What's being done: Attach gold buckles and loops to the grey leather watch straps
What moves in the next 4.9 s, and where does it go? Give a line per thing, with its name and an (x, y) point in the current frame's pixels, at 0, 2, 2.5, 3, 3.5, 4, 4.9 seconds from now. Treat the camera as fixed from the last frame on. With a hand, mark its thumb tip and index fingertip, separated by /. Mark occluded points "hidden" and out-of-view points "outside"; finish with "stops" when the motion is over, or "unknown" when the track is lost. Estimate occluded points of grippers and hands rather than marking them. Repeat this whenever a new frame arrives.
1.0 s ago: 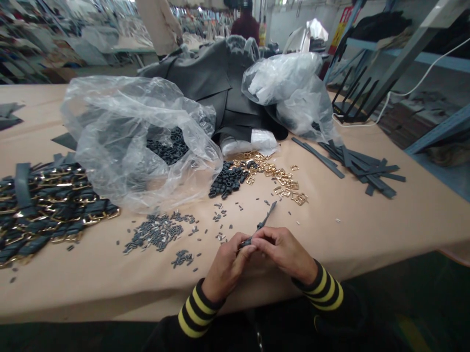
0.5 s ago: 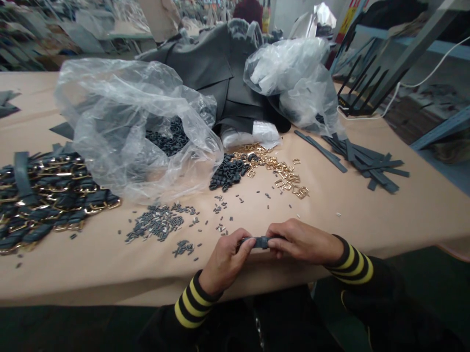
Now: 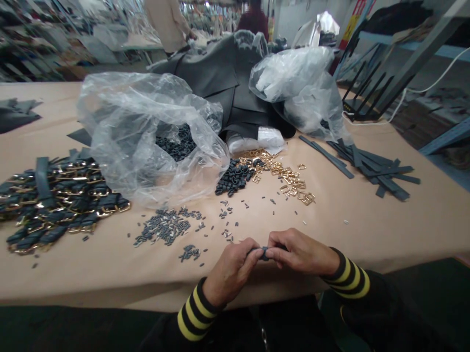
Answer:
grey leather strap: hidden hidden hidden (321, 162) (287, 259) (288, 268) (284, 234)
right hand: (268, 254)/(276, 262) (325, 162)/(334, 156) (339, 158)/(346, 153) (326, 168)/(319, 169) (277, 243)/(266, 245) (271, 244)/(263, 254) (310, 238)/(313, 255)

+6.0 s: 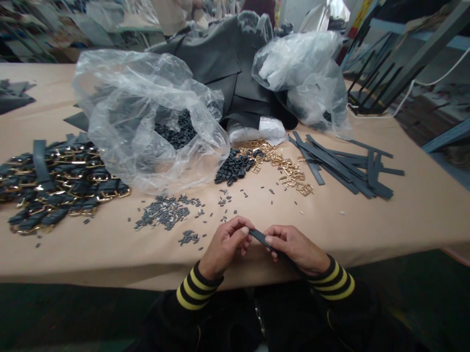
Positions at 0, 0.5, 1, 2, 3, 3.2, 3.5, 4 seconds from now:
grey leather strap: (273, 247) (277, 248) (273, 236) (264, 226) (284, 213) (298, 219) (303, 226) (292, 236)
gold buckle: hidden hidden hidden hidden hidden hidden (262, 168) (269, 222)
left hand: (251, 228)/(253, 230) (258, 236)/(262, 230) (239, 216)/(246, 214) (248, 217)/(248, 216) (270, 195)/(272, 208) (262, 171)/(264, 174) (263, 171)/(263, 176) (276, 219)/(268, 221)
right hand: (264, 240)/(262, 245) (261, 236)/(260, 237) (262, 226)/(262, 230) (260, 223)/(262, 234) (281, 205)/(279, 217) (288, 198)/(285, 206) (288, 199)/(288, 206) (273, 220)/(272, 228)

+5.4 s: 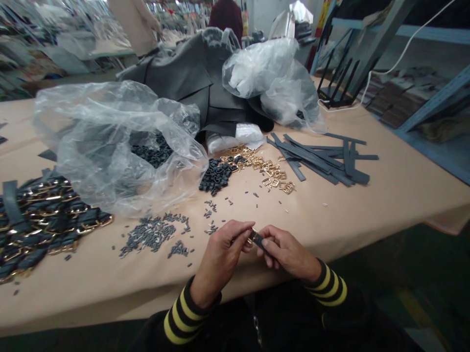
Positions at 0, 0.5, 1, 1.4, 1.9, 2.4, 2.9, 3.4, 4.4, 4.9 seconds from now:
grey leather strap: (267, 248) (267, 252) (273, 243) (270, 247) (272, 244) (270, 244) (270, 243) (251, 240) (251, 260) (262, 263)
gold buckle: (252, 237) (246, 237) (260, 238) (255, 242) (256, 242) (255, 242) (256, 242) (255, 241) (256, 252) (246, 264)
left hand: (251, 234)/(258, 226) (250, 231)/(248, 231) (262, 233)/(258, 237) (256, 236)/(254, 242) (257, 236)/(255, 243) (246, 232)/(249, 241) (256, 238)/(250, 240) (253, 235)/(248, 240) (255, 247)/(259, 252) (247, 264)/(246, 264)
right hand: (260, 239)/(259, 244) (263, 249)/(259, 250) (261, 239)/(264, 239) (265, 246)/(260, 242) (257, 243)/(256, 243) (261, 243)/(258, 245) (259, 242)/(259, 243) (253, 246)/(258, 241) (254, 259)/(262, 246) (261, 263)/(261, 261)

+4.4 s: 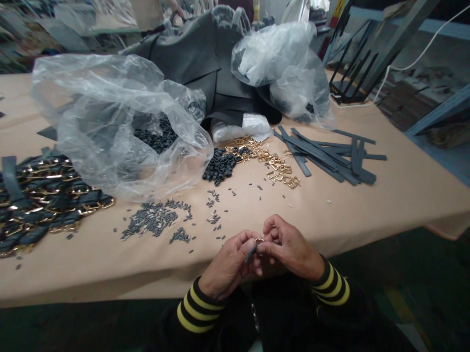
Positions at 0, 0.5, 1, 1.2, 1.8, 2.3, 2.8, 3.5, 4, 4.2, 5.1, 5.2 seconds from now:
grey leather strap: (253, 250) (264, 253) (260, 244) (258, 237) (246, 213) (243, 207) (255, 210) (262, 213) (263, 211) (260, 209) (260, 238) (261, 238)
gold buckle: (258, 242) (249, 254) (244, 242) (239, 236) (223, 222) (220, 219) (230, 226) (237, 231) (245, 231) (243, 233) (239, 240) (242, 240)
small grey leather loop: hidden hidden hidden hidden (248, 209) (244, 204) (250, 208) (259, 213) (261, 211) (260, 209) hidden hidden
small grey leather loop: hidden hidden hidden hidden (222, 166) (230, 173) (251, 220) (251, 227) (252, 229) (248, 229) (254, 239) (256, 239)
left hand: (258, 238)/(261, 243) (250, 253)/(248, 254) (251, 241)/(243, 244) (248, 236)/(242, 237) (232, 215)/(231, 226) (229, 213)/(228, 223) (241, 225)/(238, 232) (246, 230)/(243, 238) (248, 230)/(253, 236) (251, 234)/(254, 230) (251, 240)/(250, 247) (252, 240)/(252, 247)
right hand: (256, 249)/(264, 237) (263, 254)/(262, 252) (259, 244)/(262, 249) (254, 243)/(256, 244) (220, 169)/(219, 168) (232, 175)/(225, 176) (251, 220)/(248, 220) (255, 228)/(248, 224) (251, 233)/(255, 230) (249, 233)/(248, 233) (257, 247)/(267, 254) (257, 245)/(265, 250)

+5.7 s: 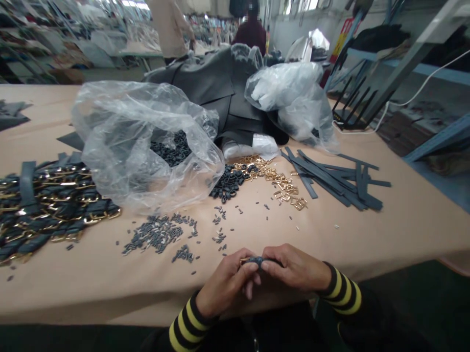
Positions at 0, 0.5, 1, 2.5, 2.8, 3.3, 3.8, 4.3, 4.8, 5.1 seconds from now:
grey leather strap: (263, 261) (264, 232) stops
grey leather strap: hidden (316, 174) (315, 180) (277, 270) (277, 270) (280, 276) (275, 270) (284, 245) (282, 252) (280, 249)
gold buckle: (245, 261) (239, 244) (234, 229) stops
small grey leather loop: (257, 261) hidden hidden (241, 229) stops
small grey leather loop: hidden hidden hidden hidden hidden hidden hidden (225, 193) (260, 229) (260, 242)
left hand: (259, 263)/(260, 271) (247, 229)/(247, 225) (258, 233)/(259, 224) (250, 243)/(255, 247) (252, 248)/(249, 246) (261, 263)/(265, 254) (256, 247)/(260, 252) (227, 198)/(227, 201) (261, 236)/(257, 238) (267, 241)/(261, 250)
right hand: (264, 266)/(268, 275) (314, 176)/(311, 173) (314, 184)/(311, 186) (265, 255)/(265, 266) (263, 263)/(263, 263) (262, 264)/(258, 263) (259, 243)/(263, 246) (267, 230)/(266, 240) (263, 233)/(258, 234) (270, 247)/(270, 252)

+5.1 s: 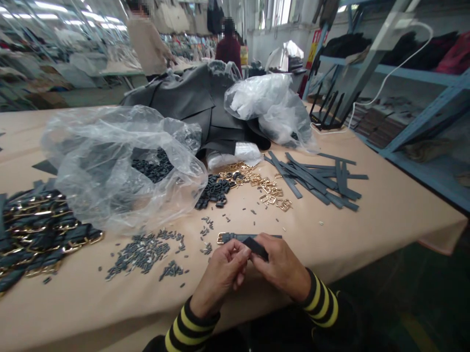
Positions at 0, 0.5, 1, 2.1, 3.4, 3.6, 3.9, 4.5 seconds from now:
grey leather strap: (264, 254) (262, 259) (256, 262) (259, 263) (255, 257) (251, 258) (254, 245) (292, 213)
small grey leather loop: (245, 249) (239, 252) (246, 254) (256, 262) (249, 256) hidden hidden hidden
left hand: (250, 248)/(246, 258) (239, 253)/(239, 258) (247, 257)/(247, 257) (254, 270)/(260, 256) (249, 261)/(249, 263) (238, 254)/(240, 257) (237, 236)/(236, 238) (269, 201)/(269, 203)
right hand: (255, 253)/(255, 258) (257, 256)/(259, 272) (254, 264)/(262, 281) (255, 264)/(262, 279) (245, 260)/(246, 260) (246, 261)/(252, 269) (256, 249)/(253, 254) (288, 212)/(287, 216)

